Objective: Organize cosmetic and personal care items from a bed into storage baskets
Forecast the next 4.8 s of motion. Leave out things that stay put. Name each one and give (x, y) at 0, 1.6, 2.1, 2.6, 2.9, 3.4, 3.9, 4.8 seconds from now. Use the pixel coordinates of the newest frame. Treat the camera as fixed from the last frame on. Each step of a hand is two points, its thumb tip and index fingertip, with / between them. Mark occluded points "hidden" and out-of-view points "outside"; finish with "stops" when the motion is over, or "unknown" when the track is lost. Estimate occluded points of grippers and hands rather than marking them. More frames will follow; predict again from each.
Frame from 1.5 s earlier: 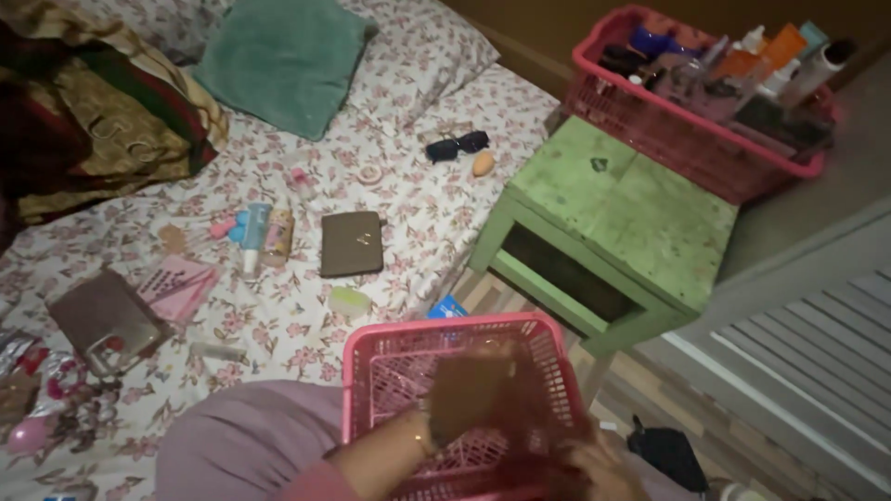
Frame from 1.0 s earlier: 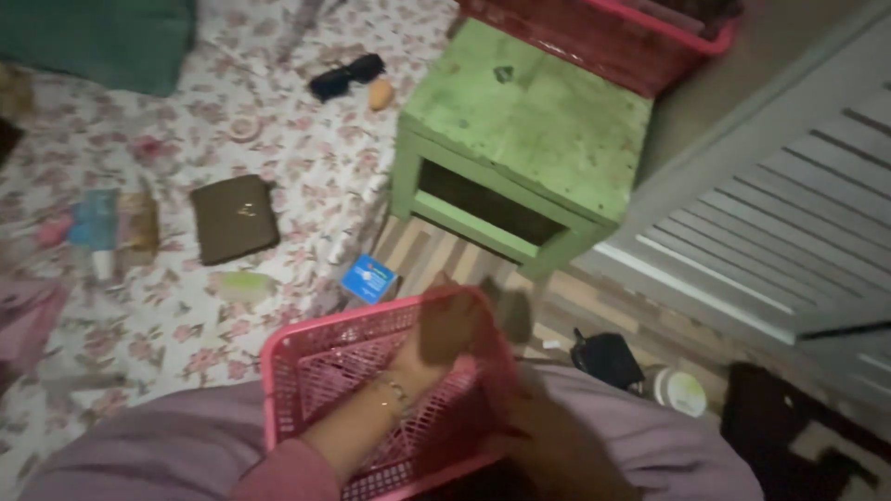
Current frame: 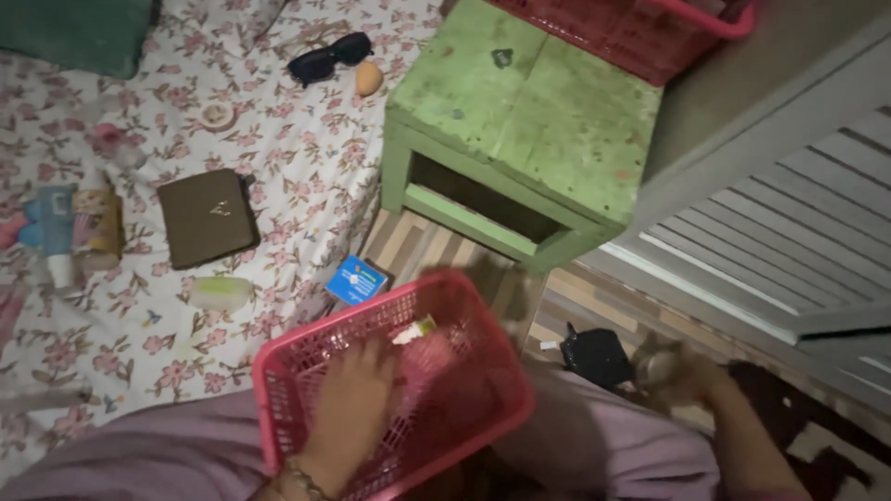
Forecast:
small pink plastic basket: (393, 387) hidden (376, 409) (410, 282) (509, 91) (535, 91) (556, 80) (573, 91)
white round cream jar: (654, 370) (391, 403) (391, 361) (511, 251) (653, 61) (635, 67) (668, 41) (648, 55)
tiny white bottle with yellow label: (414, 331) hidden hidden hidden hidden hidden (658, 58) (485, 127)
right hand: (646, 390)/(650, 370) (389, 392)/(389, 380) (384, 362)/(375, 338) (475, 317)/(477, 271) (627, 102)/(618, 75) (605, 96)/(604, 79) (634, 56)/(631, 35) (486, 138)/(494, 106)

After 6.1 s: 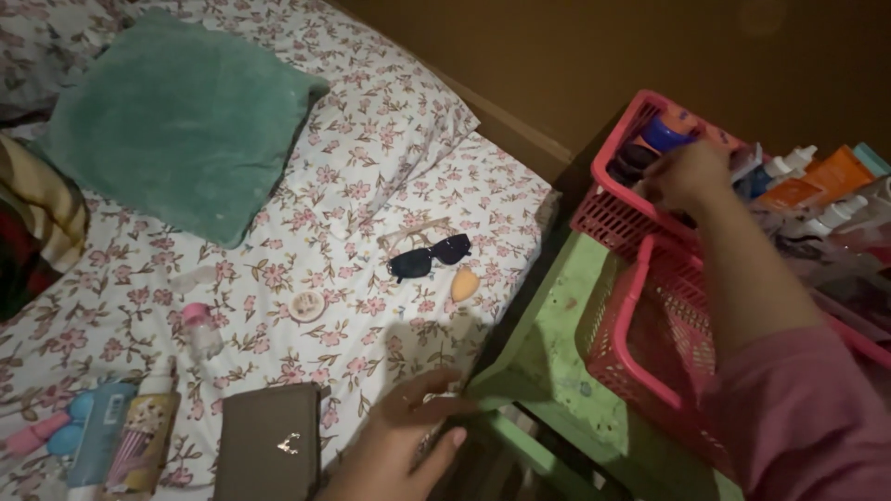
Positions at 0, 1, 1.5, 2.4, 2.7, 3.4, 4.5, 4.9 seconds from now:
blue and white carton: outside outside outside (563, 474) (859, 393) (749, 334) hidden hidden
left hand: (462, 429)/(478, 407) (462, 446)/(474, 423) (459, 401)/(469, 387) (516, 478)/(507, 436) (649, 398)/(651, 361) (691, 471)/(731, 438) outside outside
right hand: (658, 201)/(649, 183) (652, 196)/(632, 197) (626, 158)/(623, 171) outside/(631, 465) outside (780, 348)/(805, 289) outside outside/(113, 432)

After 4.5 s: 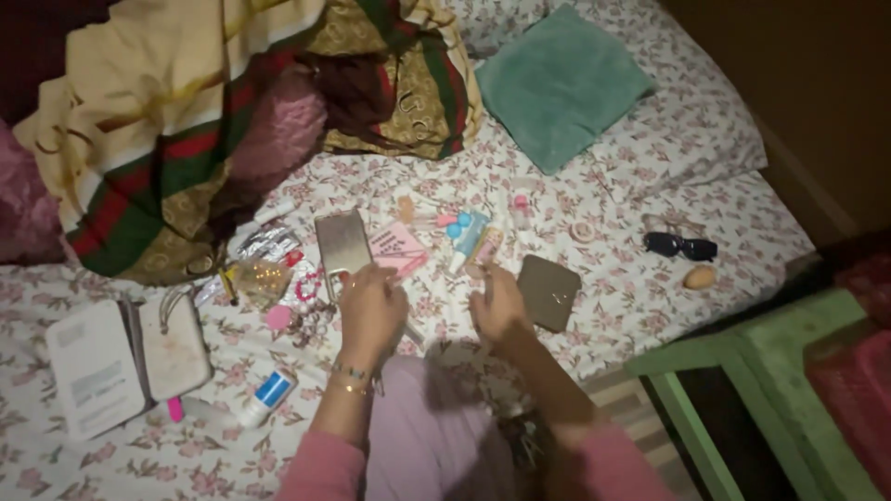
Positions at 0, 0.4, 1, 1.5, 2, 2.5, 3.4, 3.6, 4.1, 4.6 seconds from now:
flat pink printed packet: (398, 249) (398, 249) (398, 249) (388, 253) (804, 275) outside outside outside outside outside
yellow and pink spray bottle: (486, 249) (480, 244) (475, 272) stops
left hand: (399, 289)/(397, 274) (425, 305)/(425, 302) (399, 294)/(392, 300) (411, 304)/(408, 305) (424, 314)/(420, 309) (421, 309)/(413, 301) (418, 311)/(410, 298) (422, 307)/(417, 296) (556, 372)/(569, 357) (606, 459)/(602, 458)
right hand: (471, 294)/(486, 264) (452, 249)/(490, 229) (396, 282)/(408, 251) (387, 266)/(401, 258) (835, 320)/(854, 308) outside outside outside outside outside

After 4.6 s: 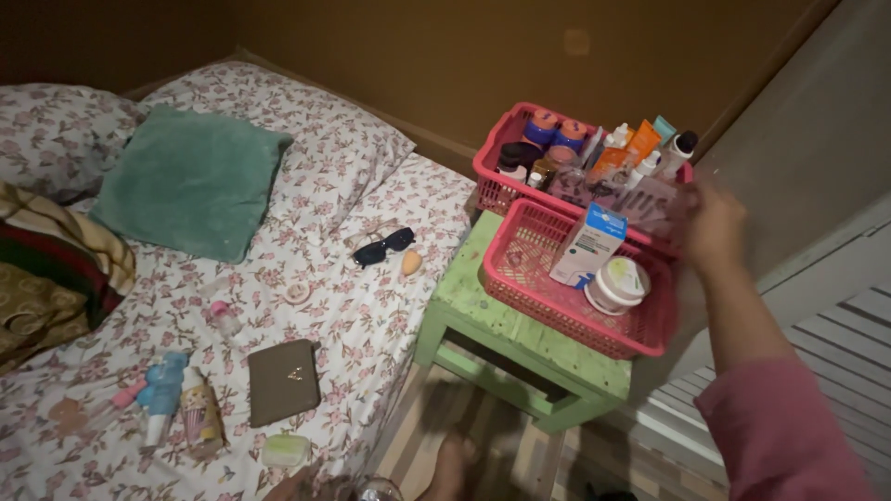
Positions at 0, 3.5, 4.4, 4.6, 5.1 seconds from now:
left hand: (461, 451)/(460, 452) (434, 452)/(442, 436) outside outside outside
right hand: (689, 213)/(683, 188) (677, 151)/(683, 131) outside outside outside/(171, 454)

